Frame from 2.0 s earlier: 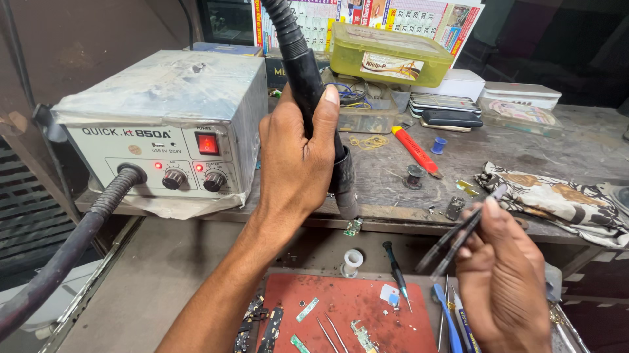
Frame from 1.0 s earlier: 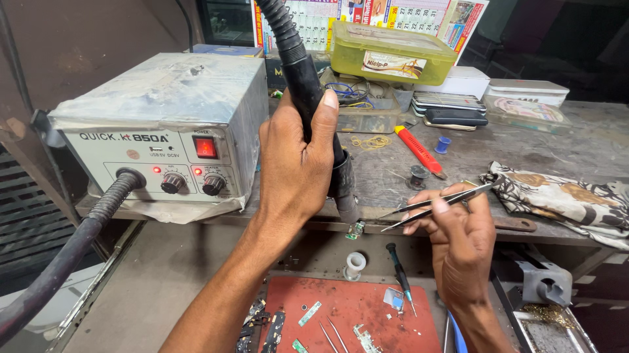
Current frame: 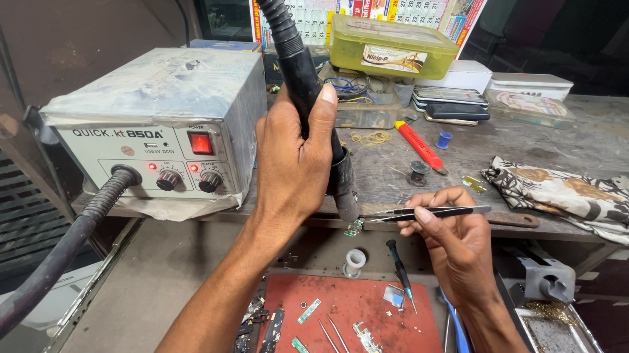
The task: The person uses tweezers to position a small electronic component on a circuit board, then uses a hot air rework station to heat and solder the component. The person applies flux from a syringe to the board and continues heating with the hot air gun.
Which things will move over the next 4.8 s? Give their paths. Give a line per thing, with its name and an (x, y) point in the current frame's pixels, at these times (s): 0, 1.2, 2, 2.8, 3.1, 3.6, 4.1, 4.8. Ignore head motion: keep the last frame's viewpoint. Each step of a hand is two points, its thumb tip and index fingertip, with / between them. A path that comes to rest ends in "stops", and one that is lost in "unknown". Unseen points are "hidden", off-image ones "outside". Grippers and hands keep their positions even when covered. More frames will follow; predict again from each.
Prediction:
metal tweezers: (429, 214) (430, 214) (430, 221) (436, 220) (435, 220) (427, 221) (422, 221) (419, 224)
right hand: (423, 215)/(434, 205) (423, 217)/(434, 213) (425, 216)/(422, 216) (428, 213)/(433, 215) (426, 212)/(435, 213) (416, 214)/(424, 213) (411, 215)/(418, 215) (405, 218)/(412, 218)

